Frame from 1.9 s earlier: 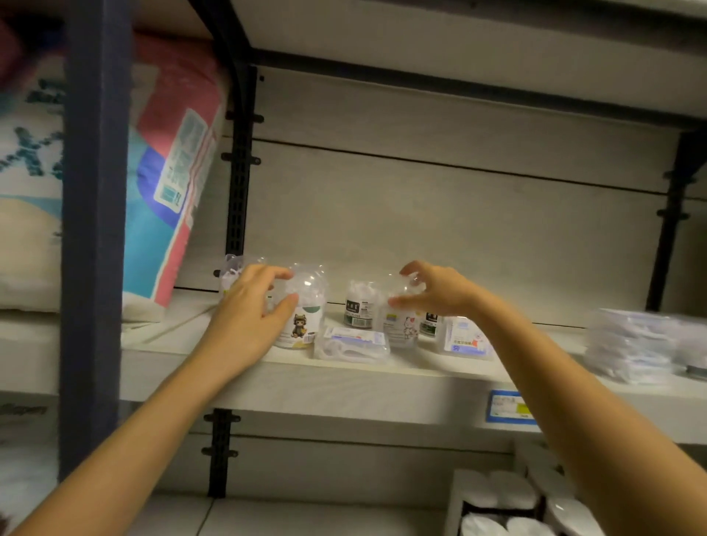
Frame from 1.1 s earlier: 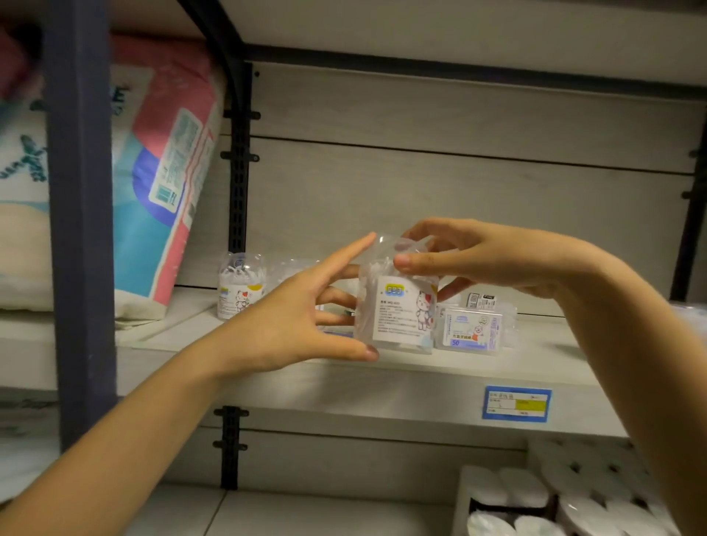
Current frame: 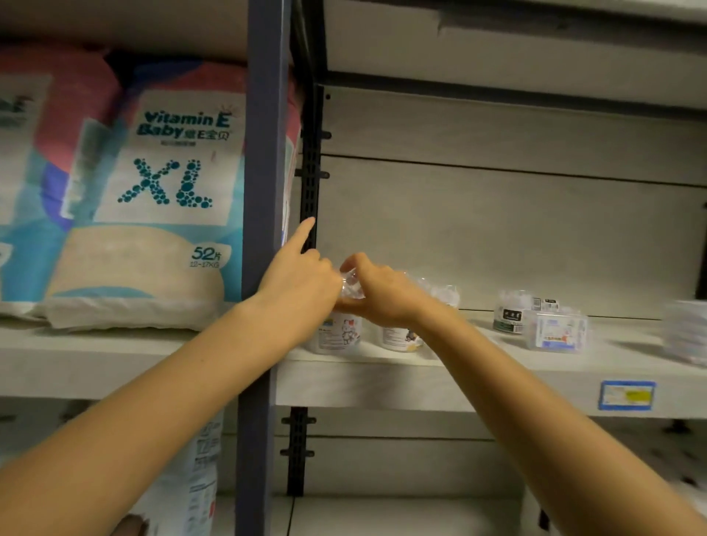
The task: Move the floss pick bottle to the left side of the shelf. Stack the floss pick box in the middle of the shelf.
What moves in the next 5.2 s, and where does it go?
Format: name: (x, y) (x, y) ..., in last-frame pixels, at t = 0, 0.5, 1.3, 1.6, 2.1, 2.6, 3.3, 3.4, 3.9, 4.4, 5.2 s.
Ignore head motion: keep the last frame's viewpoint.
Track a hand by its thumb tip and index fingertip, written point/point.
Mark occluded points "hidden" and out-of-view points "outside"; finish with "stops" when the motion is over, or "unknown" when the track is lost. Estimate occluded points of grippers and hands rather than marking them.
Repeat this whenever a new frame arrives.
clear domed floss pick bottle with white cat label: (337, 320) (345, 321) (324, 310) stops
flat clear floss pick box with purple label: (459, 346) (459, 346) (476, 316) (507, 310) (550, 346) outside outside outside outside stops
flat clear floss pick box with purple label: (556, 330) (556, 330) (556, 330) (556, 330) (556, 330) (556, 330) (556, 330) (556, 330) (556, 330) (556, 330) (611, 323)
left hand: (319, 281)/(326, 268) (349, 291)/(353, 277) (459, 306)/(445, 293) (484, 307)/(487, 285) (562, 355)/(512, 310) outside outside outside outside/(706, 364) (572, 305)/(578, 304) (623, 345)/(596, 298)
right hand: (322, 304)/(342, 267) (387, 280)/(383, 253) (499, 338)/(489, 296) (542, 337)/(534, 281) (584, 343)/(566, 312) outside outside outside outside (648, 324)/(619, 306) (625, 309)/(604, 317)

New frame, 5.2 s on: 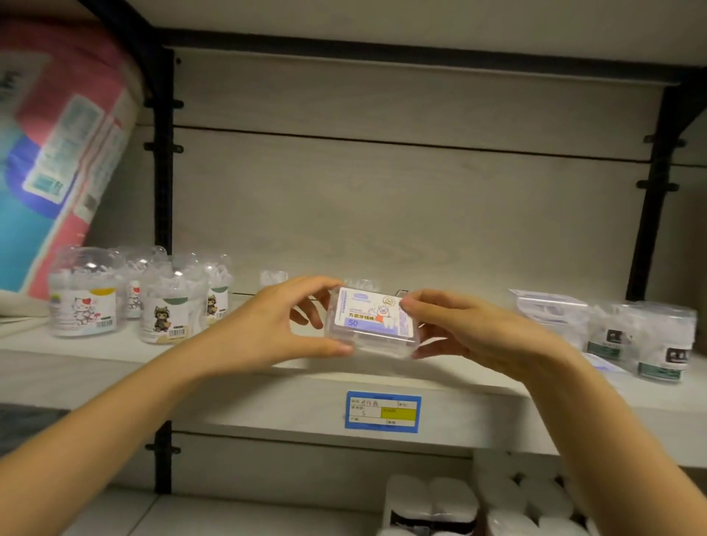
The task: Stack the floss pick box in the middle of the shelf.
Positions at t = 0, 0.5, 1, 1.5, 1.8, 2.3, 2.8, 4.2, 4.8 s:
flat clear floss pick box with purple label: (373, 319) (397, 335) (597, 333) (590, 348) (584, 350) stops
flat clear floss pick box with purple label: (465, 336) (465, 336) (465, 336) (465, 336) (465, 336) (394, 328) (395, 311) (552, 340) (586, 317)
left hand: (357, 347)/(362, 286) (377, 382)/(385, 295) (609, 361)/(562, 316) (611, 367)/(549, 330) (537, 353)/(517, 346) (331, 322)/(337, 328) (308, 322)/(319, 285) (551, 385)/(521, 304) (592, 330)/(557, 299)
right hand: (402, 302)/(385, 312) (434, 378)/(431, 297) (654, 360)/(632, 320) (648, 366)/(616, 336) (650, 360)/(626, 325) (398, 319)/(404, 298) (385, 298)/(400, 312) (595, 386)/(592, 308) (645, 341)/(605, 301)

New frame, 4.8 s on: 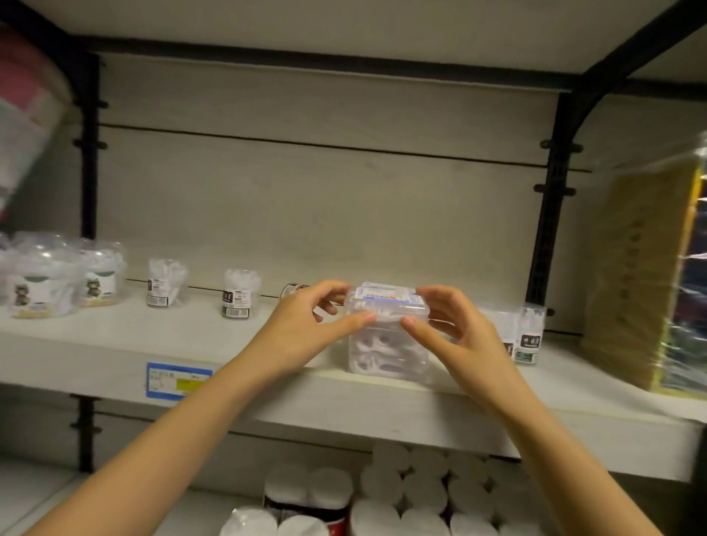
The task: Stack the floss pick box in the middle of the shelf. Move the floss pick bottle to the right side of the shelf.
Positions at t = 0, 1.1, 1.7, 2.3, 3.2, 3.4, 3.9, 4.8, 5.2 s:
round dental floss jar with black and green label: (240, 294) (240, 294) (238, 292) (74, 290) (326, 340) (486, 329) (564, 351) (540, 347) (529, 345)
left hand: (377, 314)/(365, 287) (141, 286)/(139, 295) (110, 279)/(110, 279) (55, 343)/(80, 243) (323, 398)/(334, 274) (468, 395)/(471, 292) (550, 368)/(563, 325) (441, 337)/(464, 336) (238, 280)/(250, 284)
right hand: (406, 325)/(409, 290) (210, 289)/(212, 294) (223, 282)/(255, 260) (91, 267)/(107, 268) (325, 348)/(357, 277) (493, 342)/(505, 265) (560, 341)/(569, 302) (468, 341)/(459, 333) (264, 268)/(256, 267)

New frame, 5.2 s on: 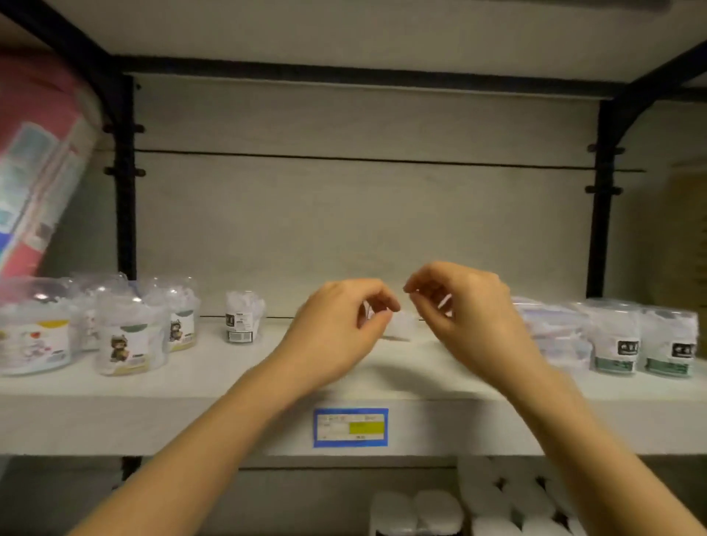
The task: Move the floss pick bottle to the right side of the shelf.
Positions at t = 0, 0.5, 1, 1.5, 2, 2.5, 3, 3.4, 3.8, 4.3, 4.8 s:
round dental floss jar with black and green label: (398, 324) (389, 316) (324, 297) (242, 310) (154, 328) (143, 314) (171, 326) (442, 346) outside (671, 341) (684, 355)
round dental floss jar with black and green label: (244, 316) (244, 316) hidden hidden hidden (256, 282) (296, 334) (442, 409) outside outside outside
left hand: (393, 308)/(406, 310) (319, 305)/(326, 305) (295, 277)/(302, 290) (244, 297)/(276, 307) (163, 316)/(190, 310) (146, 300)/(176, 301) (163, 323)/(206, 317) unknown
right hand: (413, 292)/(402, 291) (379, 302)/(409, 305) (342, 318)/(324, 270) (263, 313)/(250, 267) (232, 291)/(263, 264) (245, 271)/(261, 257) (307, 318)/(285, 294) (471, 402)/(445, 329) outside outside outside

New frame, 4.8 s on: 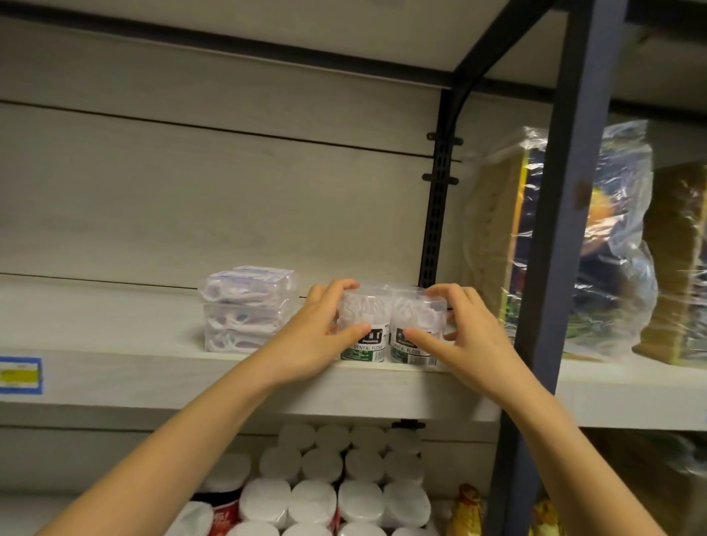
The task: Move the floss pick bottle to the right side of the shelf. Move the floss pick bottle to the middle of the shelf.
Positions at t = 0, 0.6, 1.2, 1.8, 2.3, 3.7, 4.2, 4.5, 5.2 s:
clear domed floss pick bottle with white cat label: outside outside outside outside outside outside (54, 294) (52, 291) (111, 276)
clear domed floss pick bottle with dark cat label: outside outside outside outside outside outside (115, 296) (115, 294) (165, 279)
left hand: (373, 320)/(368, 280) (361, 316)/(360, 272) (113, 414)/(120, 409) outside outside outside (49, 265)/(71, 238) (42, 271)/(71, 234) (107, 265)/(124, 234)
right hand: (402, 327)/(420, 287) (420, 324)/(445, 267) (167, 477)/(233, 423) outside outside outside (88, 275)/(128, 243) (96, 273)/(128, 239) (157, 265)/(183, 243)

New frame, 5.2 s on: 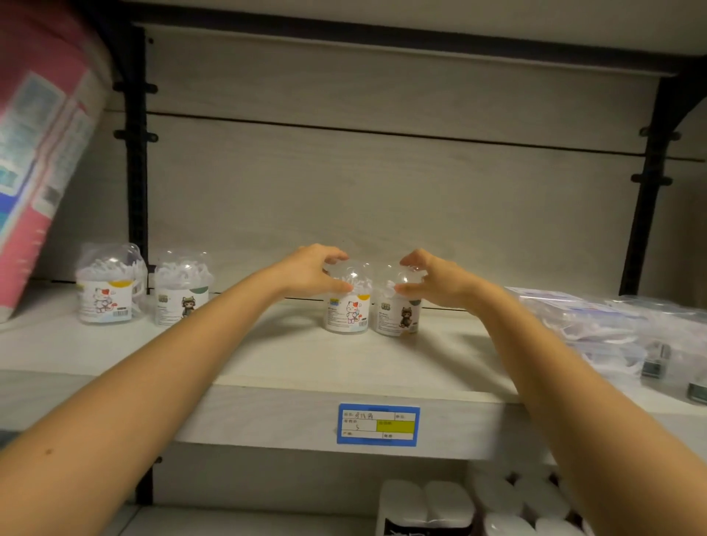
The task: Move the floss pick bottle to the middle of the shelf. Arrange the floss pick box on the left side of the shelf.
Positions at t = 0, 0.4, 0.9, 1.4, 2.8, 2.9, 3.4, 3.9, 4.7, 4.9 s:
clear domed floss pick bottle with white cat label: (107, 285) (107, 285) (107, 285) (98, 270) (343, 323) (347, 324) (349, 313) (356, 322) stops
clear domed floss pick bottle with dark cat label: (182, 287) (182, 287) (182, 287) (181, 284) (419, 330) (421, 331) (413, 318) (410, 310) stops
left hand: (354, 288)/(349, 252) (202, 259)/(213, 266) (85, 226)/(85, 202) (131, 252)/(123, 237) (378, 300)/(348, 274) (382, 302)/(352, 267) (367, 296)/(362, 263) (463, 257)/(463, 249) (572, 307)/(559, 332) (573, 308)/(571, 327)
right hand: (395, 286)/(401, 260) (335, 282)/(331, 290) (148, 246)/(174, 225) (145, 267)/(184, 240) (394, 307)/(408, 269) (398, 308)/(408, 264) (404, 303)/(403, 264) (554, 279)/(539, 239) (632, 317)/(617, 354) (634, 309)/(615, 351)

